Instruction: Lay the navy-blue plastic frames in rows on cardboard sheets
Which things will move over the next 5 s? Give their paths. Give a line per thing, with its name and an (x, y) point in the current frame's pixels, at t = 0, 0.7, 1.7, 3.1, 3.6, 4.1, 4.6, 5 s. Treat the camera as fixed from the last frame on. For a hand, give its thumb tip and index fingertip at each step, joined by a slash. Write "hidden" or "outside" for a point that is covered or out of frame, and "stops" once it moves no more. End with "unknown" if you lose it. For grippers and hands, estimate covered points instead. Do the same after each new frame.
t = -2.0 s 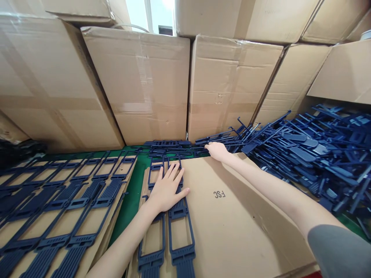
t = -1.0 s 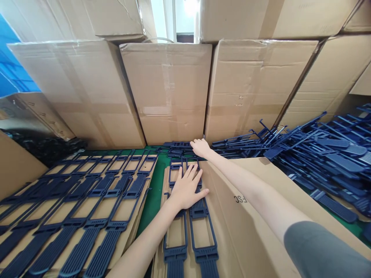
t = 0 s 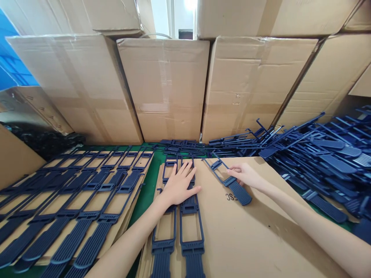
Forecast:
navy-blue plastic frame with ribbed paddle: (227, 179) (237, 174) (214, 184) (208, 178) stops
right hand: (224, 172)/(226, 174) (235, 165)/(234, 166) (221, 188)/(213, 186) (212, 185)/(207, 177) (212, 186)/(206, 180) (211, 189)/(206, 180) stops

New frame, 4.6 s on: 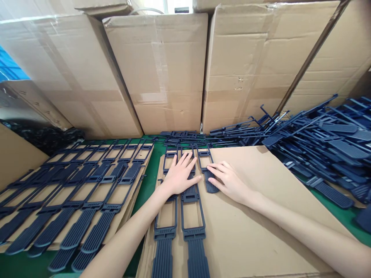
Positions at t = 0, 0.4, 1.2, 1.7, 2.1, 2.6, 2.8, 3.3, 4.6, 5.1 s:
navy-blue plastic frame with ribbed paddle: hidden hidden hidden hidden (228, 130) (225, 123) (228, 120) (237, 198) (235, 198) (234, 218)
right hand: (210, 179)/(205, 169) (209, 179)/(205, 169) (209, 180)/(205, 170) (219, 169)/(213, 165) (222, 129)/(222, 128) (221, 123)/(220, 123) (227, 123)/(225, 120) (253, 202)/(246, 206) (227, 182)/(219, 175) (225, 191)/(218, 189)

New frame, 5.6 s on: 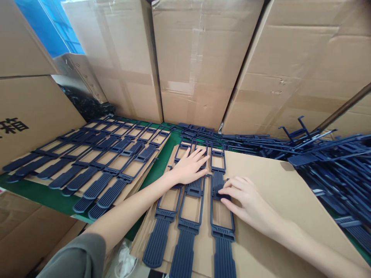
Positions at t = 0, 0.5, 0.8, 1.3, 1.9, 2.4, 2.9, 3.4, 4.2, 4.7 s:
navy-blue plastic frame with ribbed paddle: hidden hidden hidden hidden hidden hidden (250, 141) (263, 119) (258, 190) (250, 185)
right hand: (224, 197)/(219, 195) (222, 199)/(216, 196) (221, 198)/(217, 196) (220, 200)/(216, 197) (243, 147)/(237, 143) (259, 143)/(257, 134) (258, 142)/(256, 141) (303, 114)/(299, 110) (263, 184)/(257, 175) (244, 167)/(242, 169)

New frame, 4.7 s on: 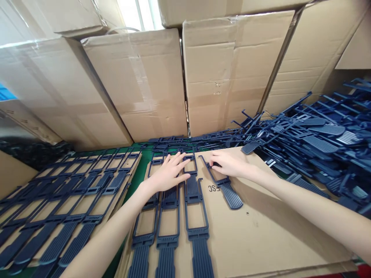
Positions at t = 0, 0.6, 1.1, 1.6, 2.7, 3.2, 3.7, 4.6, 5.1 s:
navy-blue plastic frame with ribbed paddle: (222, 180) (209, 177) (207, 172) (207, 172) (202, 176) (202, 176) (199, 178) (202, 175) (204, 172)
navy-blue plastic frame with ribbed paddle: hidden hidden hidden hidden hidden hidden hidden (159, 147) (157, 133)
left hand: (190, 176)/(191, 161) (200, 182)/(199, 163) (200, 182)/(198, 164) (201, 183)/(198, 164) (208, 214)/(216, 189) (200, 193)/(203, 192) (198, 197)/(192, 200) (196, 202)/(202, 203) (196, 196)/(201, 197)
right hand: (213, 165)/(212, 168) (207, 163)/(205, 164) (207, 161)/(201, 160) (208, 161)/(202, 160) (207, 163)/(202, 162) (207, 164)/(202, 162) (203, 161)/(199, 160) (166, 148)/(167, 145) (166, 129)/(165, 129)

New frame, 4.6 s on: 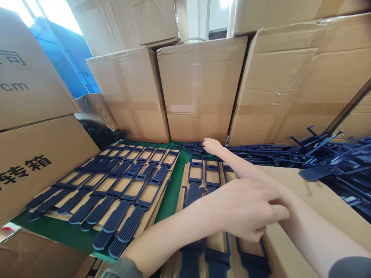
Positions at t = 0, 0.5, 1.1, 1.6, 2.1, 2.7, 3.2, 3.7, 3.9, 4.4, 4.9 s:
navy-blue plastic frame with ribbed paddle: (196, 147) (202, 133) (269, 169) (280, 167) (345, 254) outside (297, 273) (295, 264) (313, 272) (297, 268) (290, 264)
left hand: (267, 219)/(271, 222) (269, 212)/(272, 214) (277, 176)/(280, 175) (274, 188)/(272, 160) (320, 275)/(349, 252) (249, 210)/(260, 215) (242, 200)/(260, 209) (243, 202)/(261, 210) (244, 203)/(261, 211) (243, 200)/(258, 208) (243, 201)/(257, 206)
right hand: (203, 149)/(204, 146) (214, 131)/(211, 130) (302, 146)/(289, 146) (318, 156)/(303, 154) (337, 208)/(333, 223) (314, 238)/(321, 256) (291, 226)/(296, 243) (290, 224)/(303, 242) (291, 222)/(304, 241) (285, 225)/(301, 246) (280, 220)/(298, 244)

